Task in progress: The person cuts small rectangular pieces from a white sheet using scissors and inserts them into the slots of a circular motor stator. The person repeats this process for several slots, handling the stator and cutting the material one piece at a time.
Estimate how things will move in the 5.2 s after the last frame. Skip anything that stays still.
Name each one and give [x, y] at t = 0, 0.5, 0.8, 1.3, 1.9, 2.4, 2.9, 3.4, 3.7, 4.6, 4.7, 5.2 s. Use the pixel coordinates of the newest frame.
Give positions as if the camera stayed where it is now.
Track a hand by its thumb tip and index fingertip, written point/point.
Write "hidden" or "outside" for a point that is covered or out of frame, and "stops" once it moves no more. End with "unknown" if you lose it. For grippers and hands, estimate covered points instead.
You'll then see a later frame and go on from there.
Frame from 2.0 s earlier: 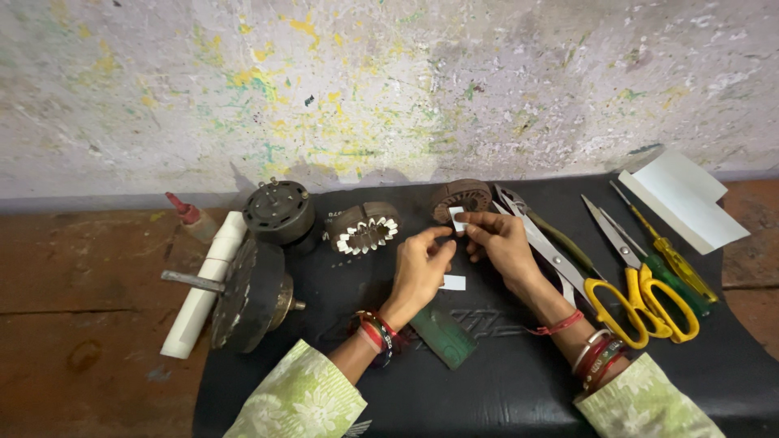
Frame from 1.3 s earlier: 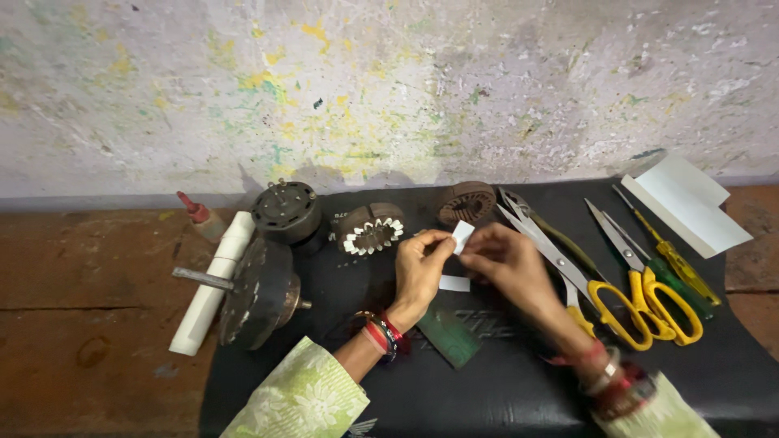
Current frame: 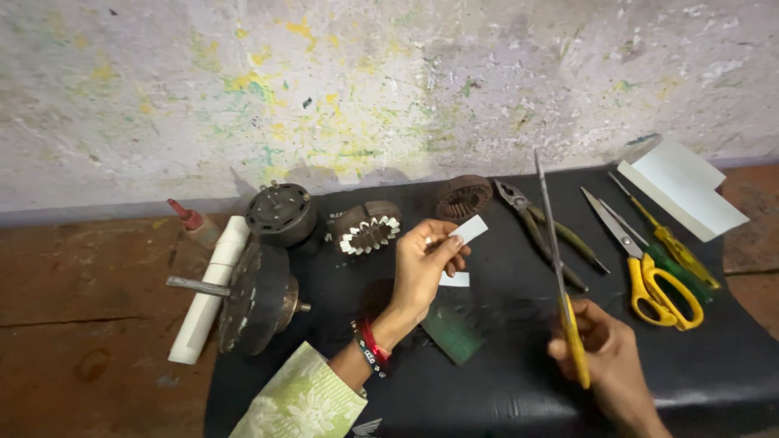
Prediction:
large yellow-handled scissors: [561, 290] [515, 307] [509, 303] [509, 305] [508, 305] [510, 311] [514, 319] [541, 304] [607, 274] [591, 262] stops
small white paper strip: [470, 230] [474, 228] [477, 229] [476, 234] [474, 234] [477, 240] [482, 247] [467, 236] [467, 236] [466, 238] [469, 240] [457, 239]
white paper offcut: hidden hidden hidden hidden hidden hidden hidden [456, 258] [438, 254] [438, 256] [439, 256] hidden
left hand: [457, 240]/[460, 234] [453, 235]/[460, 232] [456, 239]/[463, 236] [456, 240]/[462, 240] [454, 241]/[459, 241] [456, 248]/[461, 250] [462, 254]/[465, 256] [457, 249]/[458, 249] [450, 256]/[441, 244] [447, 255]/[445, 239] [449, 257]/[447, 242] [452, 248]/[447, 239]
right hand: [549, 349]/[557, 325] [506, 375]/[537, 335] [495, 369]/[517, 338] [493, 372]/[515, 336] [493, 370]/[515, 326] [499, 373]/[522, 358] [503, 378]/[521, 347] [548, 365]/[563, 326] [606, 326]/[633, 304] [470, 244]/[471, 228] [471, 244]/[481, 230] [459, 240]/[464, 238]

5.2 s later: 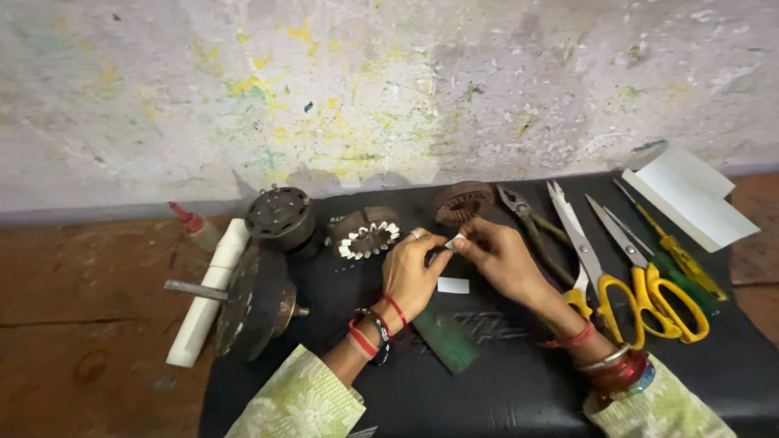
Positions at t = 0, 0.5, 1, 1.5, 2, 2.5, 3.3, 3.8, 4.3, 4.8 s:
small white paper strip: [454, 242] [450, 243] [454, 243] [454, 249] [452, 249] [454, 241] [455, 244] [455, 244] [475, 229] [474, 232]
left hand: [449, 251]/[444, 242] [442, 246]/[446, 250] [448, 252]/[444, 232] [449, 250]/[446, 248] [444, 244]/[448, 254] [448, 251]/[449, 232] [446, 244]/[450, 242] [446, 241]/[451, 240] [454, 246]/[436, 197] [459, 228]/[449, 210]
right hand: [456, 243]/[461, 241] [461, 241]/[456, 217] [461, 252]/[459, 232] [463, 253]/[461, 244] [458, 260]/[452, 234] [461, 253]/[460, 231] [463, 251]/[461, 237] [460, 255]/[456, 234] [481, 235]/[487, 226] [480, 236]/[483, 226]

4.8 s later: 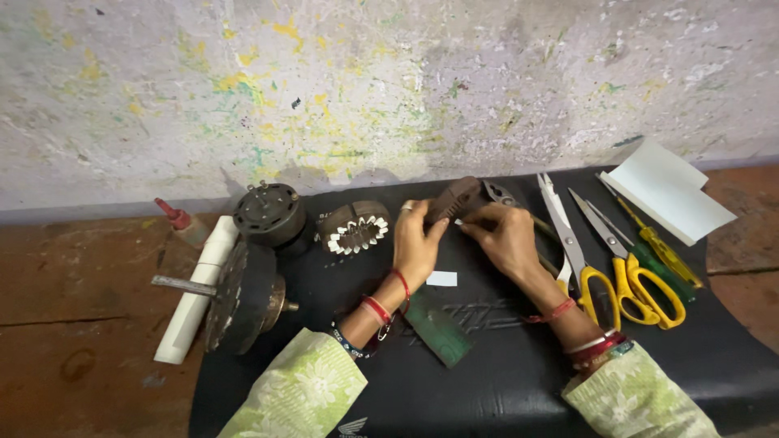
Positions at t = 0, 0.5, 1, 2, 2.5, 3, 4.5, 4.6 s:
right hand: [465, 227]/[467, 217] [461, 228]/[465, 218] [460, 227]/[464, 216] [458, 226]/[464, 218] [456, 242]/[462, 222] [455, 240]/[473, 230] [459, 238]/[475, 227] [469, 237]/[481, 227]

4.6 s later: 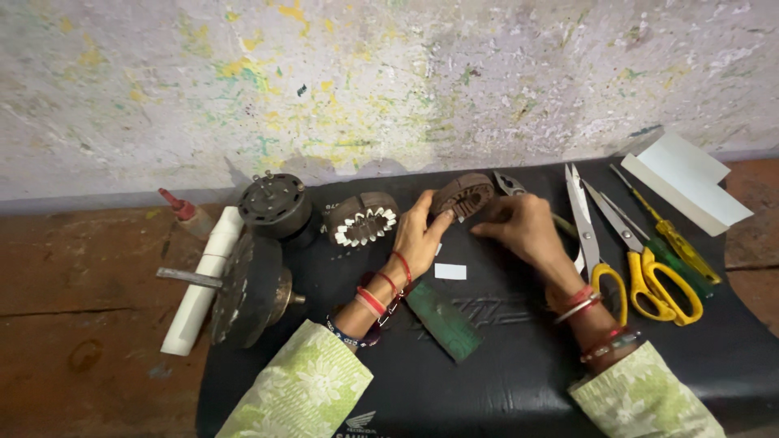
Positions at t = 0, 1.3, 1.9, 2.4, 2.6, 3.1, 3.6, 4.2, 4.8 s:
right hand: [476, 229]/[489, 218] [474, 213]/[481, 201] [474, 213]/[482, 190] [488, 207]/[493, 200] [477, 211]/[489, 185] [475, 211]/[484, 192] [473, 214]/[483, 194] [476, 214]/[487, 199] [473, 209]/[480, 197]

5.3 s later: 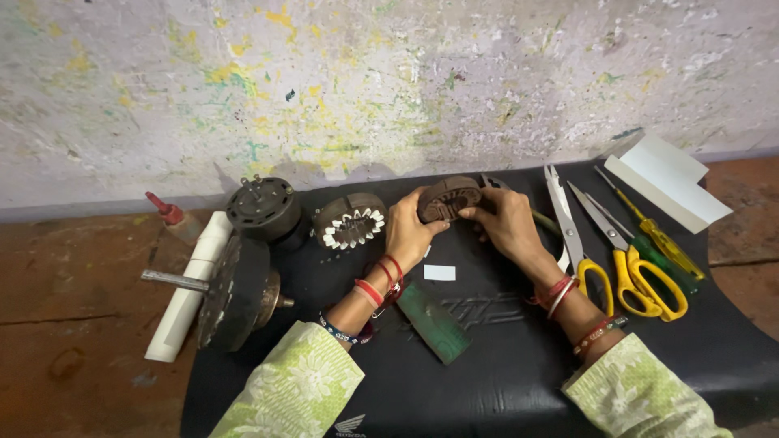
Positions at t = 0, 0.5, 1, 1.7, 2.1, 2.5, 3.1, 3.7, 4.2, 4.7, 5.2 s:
large yellow-handled scissors: [573, 247] [573, 247] [573, 247] [573, 247] [573, 247] [569, 252] [568, 255] [587, 257] [500, 287] [490, 289] [483, 285]
small white paper strip: [439, 273] [439, 273] [439, 273] [446, 275] [453, 262] [448, 237] [460, 239] [471, 227] [465, 210] [459, 207] [471, 215]
left hand: [449, 224]/[434, 190] [439, 226]/[413, 176] [419, 223]/[422, 192] [441, 285]/[432, 269] [445, 261]/[448, 254] [436, 235]/[447, 228] [448, 239]/[452, 233] [460, 227]/[461, 223] [449, 210]/[451, 205] [445, 206]/[448, 204] [455, 214]/[459, 211]
right hand: [464, 210]/[471, 203] [465, 210]/[474, 206] [470, 219]/[481, 187] [500, 201]/[503, 193] [548, 197]/[549, 188] [544, 282]/[577, 282] [555, 297]/[584, 268] [585, 311]/[567, 290] [516, 358]/[498, 333] [506, 353]/[487, 329] [497, 351]/[484, 331]

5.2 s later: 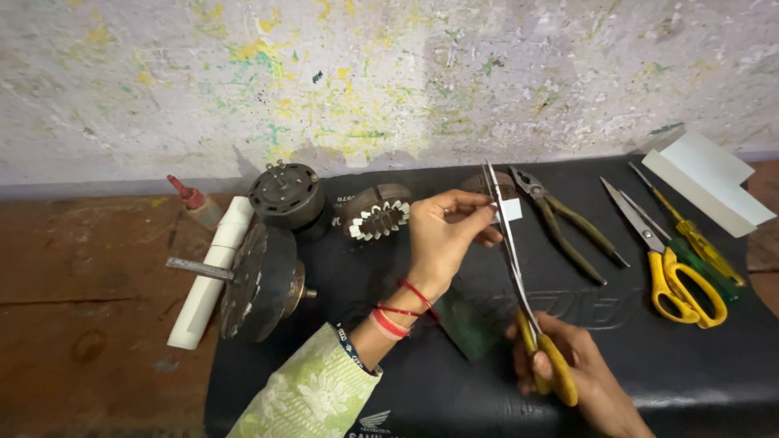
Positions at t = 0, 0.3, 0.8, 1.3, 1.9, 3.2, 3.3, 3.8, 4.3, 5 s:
large yellow-handled scissors: [517, 286] [518, 283] [515, 283] [516, 286] [517, 289] [613, 241] [619, 238] stops
small white paper strip: [504, 211] [502, 212] [501, 214] [501, 216] [502, 218] [491, 222] [486, 219] [479, 216] [480, 219] [484, 224]
left hand: [488, 209]/[491, 205] [484, 211]/[493, 203] [487, 212]/[490, 208] [486, 214]/[490, 210] [488, 217]/[492, 212] [483, 219]/[489, 213] [478, 216]/[482, 208] [473, 213]/[471, 206] [477, 230]/[478, 208] [477, 220]/[477, 216]
right hand: [530, 357]/[512, 331] [537, 349]/[509, 336] [538, 352]/[512, 343] [541, 351]/[517, 350] [531, 354]/[519, 355] [602, 262]/[618, 234] [558, 247]/[566, 209] [483, 227]/[484, 199] [487, 226]/[488, 206] [489, 229]/[489, 214]

